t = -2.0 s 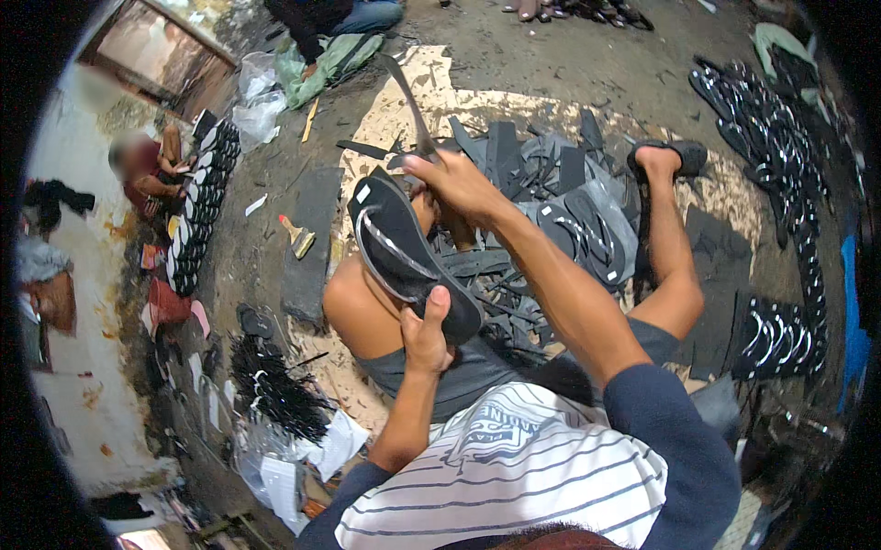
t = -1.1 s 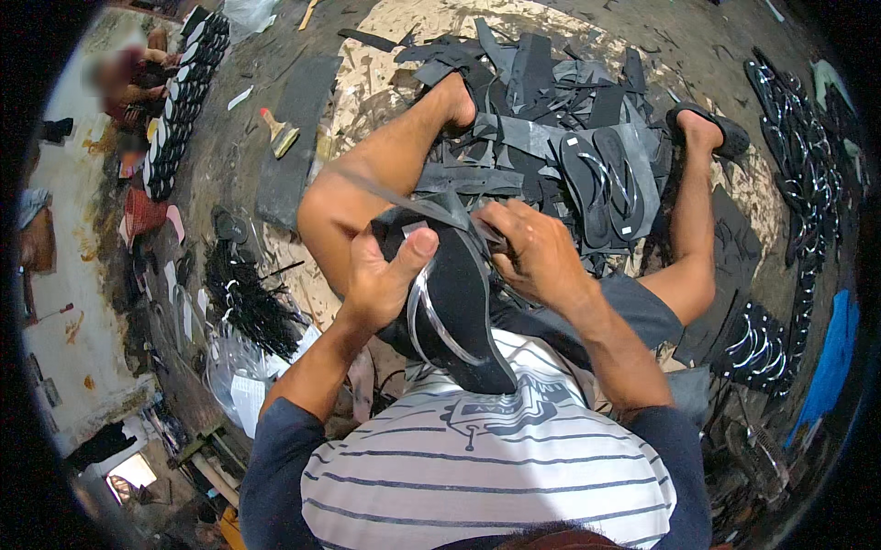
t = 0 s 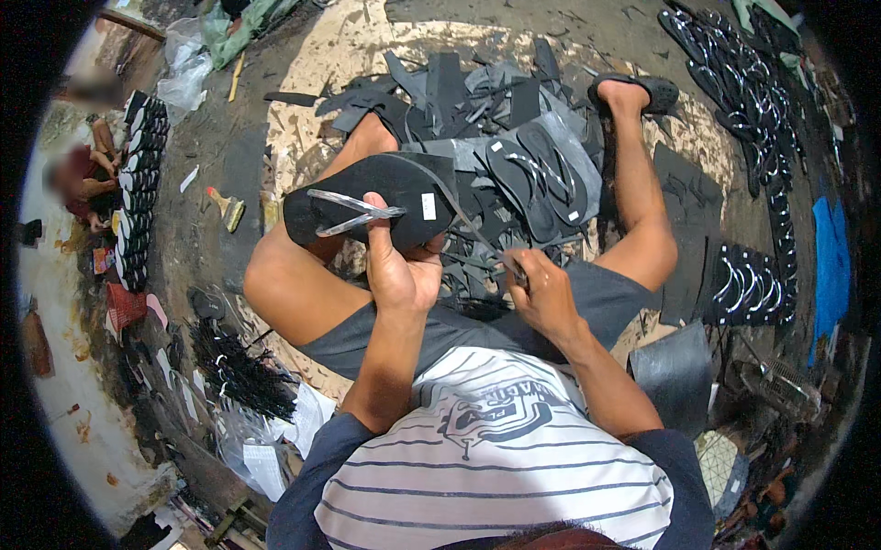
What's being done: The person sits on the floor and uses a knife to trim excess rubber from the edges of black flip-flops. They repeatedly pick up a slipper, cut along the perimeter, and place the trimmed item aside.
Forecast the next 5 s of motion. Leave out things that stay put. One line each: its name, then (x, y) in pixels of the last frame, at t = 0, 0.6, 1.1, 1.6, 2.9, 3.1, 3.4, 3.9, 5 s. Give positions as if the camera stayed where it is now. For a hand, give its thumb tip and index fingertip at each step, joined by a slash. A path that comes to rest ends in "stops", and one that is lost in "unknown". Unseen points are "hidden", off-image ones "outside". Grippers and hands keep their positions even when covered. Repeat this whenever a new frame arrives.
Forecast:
long knife with wooden handle: (482, 239) (404, 217) (586, 172) hidden (512, 208) (506, 194) (495, 170) (475, 126) (380, 258)
black flip-flop with silver straps: (372, 203) (378, 251) (540, 150) hidden hidden hidden hidden hidden hidden
black flip-flop with silver straps: (518, 186) (518, 186) (509, 176) (503, 169) (457, 188) (458, 192) (452, 194) (419, 208) (406, 323)
black flip-flop with silver straps: (555, 175) (555, 175) (556, 172) (558, 171) (500, 151) (499, 153) (496, 156) (544, 158) (544, 158)
left hand: (362, 202)/(391, 191) (378, 255)/(402, 236) (430, 218)/(451, 212) (507, 228)/(497, 224) (467, 174)/(477, 198) (463, 184)/(476, 201) (456, 185)/(471, 202) (401, 216)/(436, 225) (370, 277)/(380, 269)
right hand: (509, 276)/(511, 255) (469, 249)/(434, 208) (568, 163)/(556, 170) (506, 182)/(512, 180) (517, 225)/(530, 216) (505, 217)/(501, 200) (477, 182)/(474, 166) (467, 138)/(460, 160) (445, 269)/(423, 241)

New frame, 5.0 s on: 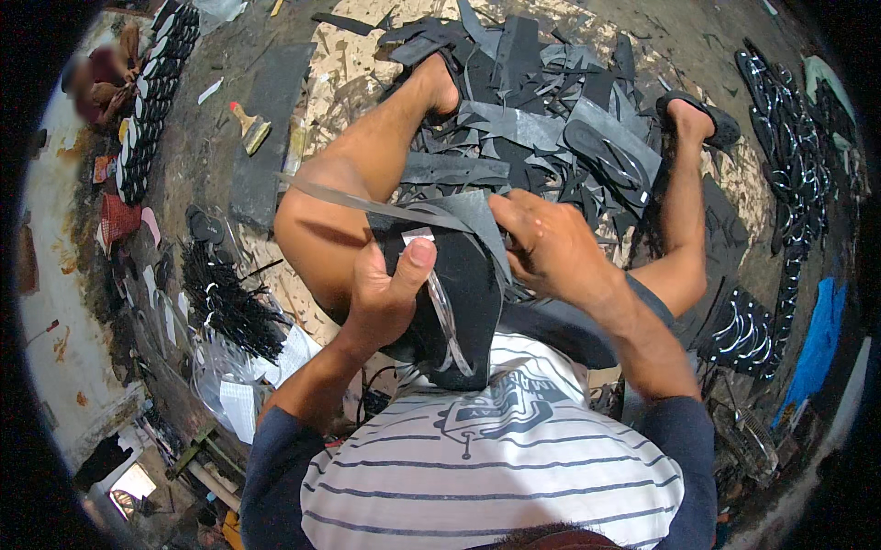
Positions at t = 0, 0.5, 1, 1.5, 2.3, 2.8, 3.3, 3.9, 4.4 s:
long knife with wooden handle: (434, 220) (555, 100) (535, 217) (494, 192) (382, 170) (490, 69) (476, 231) (399, 256) (461, 223)
black flip-flop with silver straps: (443, 296) (496, 268) (422, 168) (411, 186) (398, 210) (458, 212) (433, 300) (445, 311) (489, 238)
left hand: (426, 244)/(433, 233) (462, 230)/(479, 189) (423, 186)/(448, 160) (418, 211)/(446, 195) (402, 237)/(433, 214) (440, 256)/(452, 228) (413, 215)/(432, 204) (470, 290)/(471, 270) (277, 292)/(429, 202)
right hand: (501, 249)/(489, 214) (552, 160)/(545, 150) (547, 261)/(562, 240) (539, 251)/(541, 217) (441, 188)/(430, 166) (456, 123)/(463, 98) (506, 260)/(502, 233) (507, 247)/(465, 224) (598, 212)/(582, 158)

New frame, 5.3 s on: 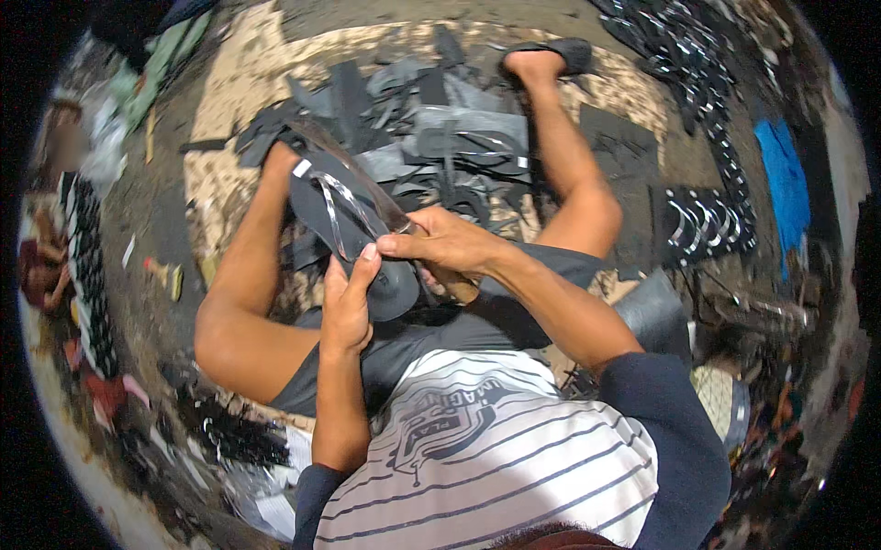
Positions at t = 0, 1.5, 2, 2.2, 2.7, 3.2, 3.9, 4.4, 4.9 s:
long knife with wooden handle: (392, 213) (388, 256) (293, 247) (257, 261) (208, 163) (396, 267) (307, 323) (417, 234) (400, 241)
black flip-flop with silver straps: (472, 147) (282, 259) (288, 280) (300, 289) (304, 302) (349, 323) (386, 356) (424, 331) (285, 256)
large black rubber offcut: hidden (300, 174) (315, 205) (331, 221) (342, 144) (386, 159) stops
left hand: (365, 244)/(371, 229) (264, 263)/(268, 244) (284, 298)/(285, 281) (300, 307)/(286, 290) (322, 319)/(287, 298) (287, 289)/(304, 261) (346, 339)/(355, 319) (320, 365)/(374, 324) (281, 253)/(305, 222)
right hand: (390, 240)/(393, 250) (442, 277)/(424, 255) (371, 269)/(364, 258) (351, 266)/(337, 250) (215, 202)/(226, 197) (384, 294)/(375, 259) (388, 294)/(352, 279) (431, 250)/(384, 229) (420, 271)/(405, 237)

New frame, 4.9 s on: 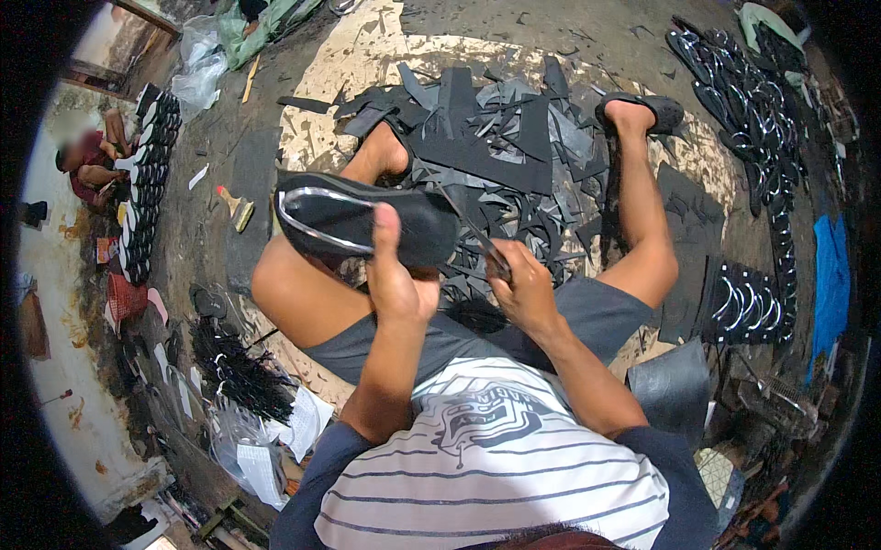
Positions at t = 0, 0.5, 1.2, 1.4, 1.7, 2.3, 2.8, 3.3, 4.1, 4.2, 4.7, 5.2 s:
long knife with wooden handle: (479, 236) (460, 244) (398, 227) (348, 178) (386, 121) (458, 313) (355, 271) (400, 237) (474, 223) (452, 211) (468, 210) (740, 229)
black flip-flop with silver straps: (366, 220) (377, 258) (370, 234) (360, 225) (372, 240) (390, 326) (393, 331) (425, 317) (383, 217) (390, 234) (412, 230) hidden
left hand: (376, 209)/(400, 192) (402, 274)/(415, 249) (373, 243)/(380, 227) (364, 232)/(372, 219) (397, 261)/(392, 246) (336, 258)/(351, 250) (379, 290)/(383, 278) (390, 289)/(410, 261) (388, 222)/(421, 211) (395, 231)/(422, 219) (417, 248)/(433, 240) (459, 246)/(461, 242)
right hand: (489, 269)/(485, 233) (439, 262)/(434, 240) (439, 250)/(429, 225) (383, 207)/(377, 182) (373, 155)/(382, 159) (474, 321)/(462, 302) (427, 275)/(412, 252) (464, 240)/(424, 223) (515, 261)/(504, 236) (500, 253)/(488, 225) (466, 230)/(471, 243) (729, 204)/(740, 202)

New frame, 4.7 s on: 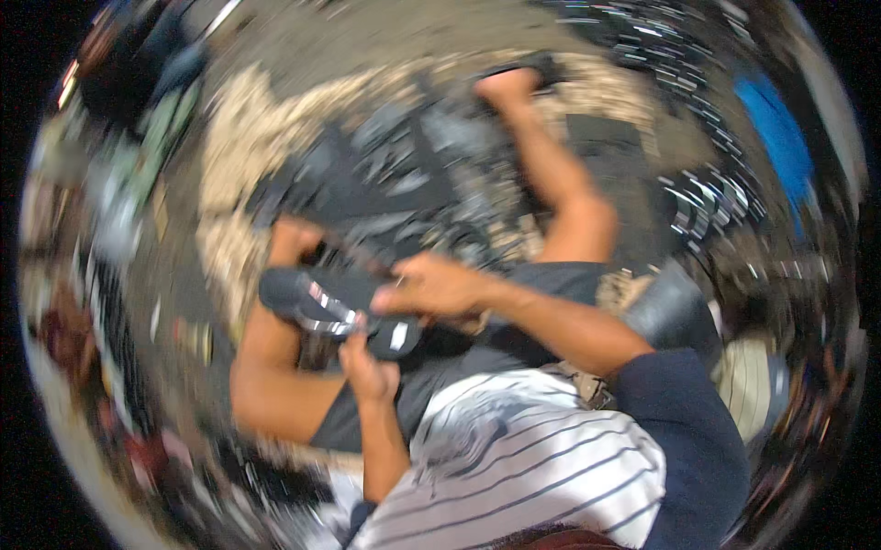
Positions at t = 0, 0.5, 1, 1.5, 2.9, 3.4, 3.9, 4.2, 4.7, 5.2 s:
long knife with wooden handle: (379, 268) (665, 146) (626, 241) stops
rubber sheet with a row of flip-flops: (705, 206) (705, 206) (705, 207) (722, 195) (385, 193) (387, 174) (366, 151) (368, 143) (404, 207) (421, 157)
left hand: (355, 320)/(367, 304) (394, 297)/(397, 290) (406, 302)/(404, 301) (405, 301)/(403, 300) (343, 292)/(350, 295) (374, 305)/(345, 299) (380, 207)/(367, 192) (363, 181)/(344, 169) (394, 228)/(390, 212) (419, 113)/(416, 102)
right hand: (384, 290)/(398, 294) (638, 125)/(649, 117) (667, 236)/(678, 251) (697, 176)/(691, 181) (438, 221)/(454, 195) (449, 278)/(417, 262) (415, 237)/(404, 214) (406, 230)/(384, 194) (416, 230)/(426, 234) (433, 163)/(432, 133)

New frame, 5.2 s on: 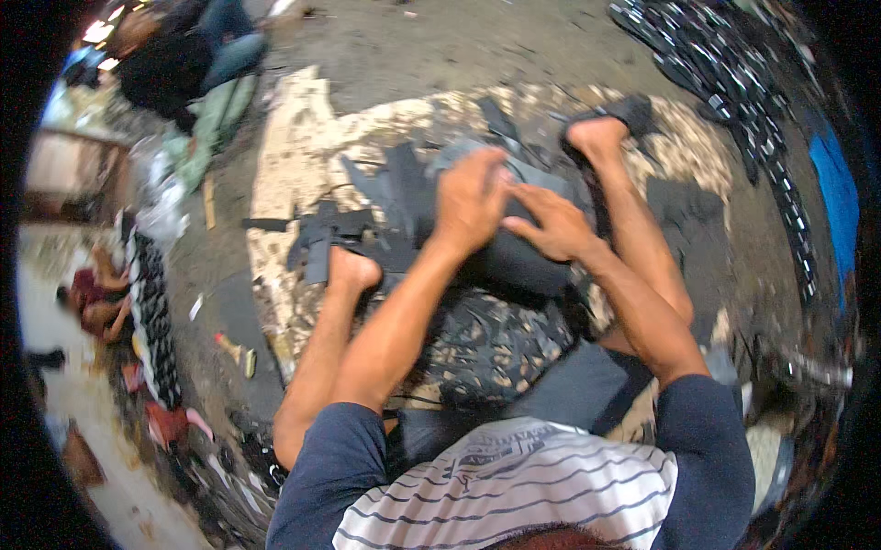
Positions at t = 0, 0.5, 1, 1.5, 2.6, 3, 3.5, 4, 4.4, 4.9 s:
long knife with wooden handle: (683, 332) (683, 332) (683, 332) (676, 320) (508, 344) (552, 339) (616, 329) (555, 356) (514, 325) (448, 275)
rubber sheet with a row of flip-flops: (502, 227) (488, 240) (512, 292) (615, 274) (607, 289) (616, 289) (605, 249) (610, 262) (618, 274) (606, 271)
black flip-flop with silver straps: hidden hidden (365, 340) (494, 265) (516, 260) (522, 270) (518, 286) (498, 280) (493, 301) (412, 361)
black rubber strip: hidden hidden hidden hidden (493, 325) (498, 370) (423, 361) (423, 361) (423, 361) hidden
left hand: (506, 173)/(503, 157) (448, 269)/(429, 260) (344, 385)/(367, 342) (502, 316)/(503, 300) (505, 340)/(502, 354) (477, 376)/(478, 391) (530, 294)/(524, 291) (503, 285)/(509, 282) (497, 303)/(501, 298) (429, 400)/(424, 370)
right hand: (512, 228)/(515, 189) (538, 299)/(522, 308) (589, 254)/(585, 268) (683, 317)/(690, 317) (512, 363)/(519, 352) (463, 254)/(478, 251) (599, 355)/(591, 334) (552, 379)/(565, 360) (518, 271)/(529, 259) (447, 295)/(431, 294)

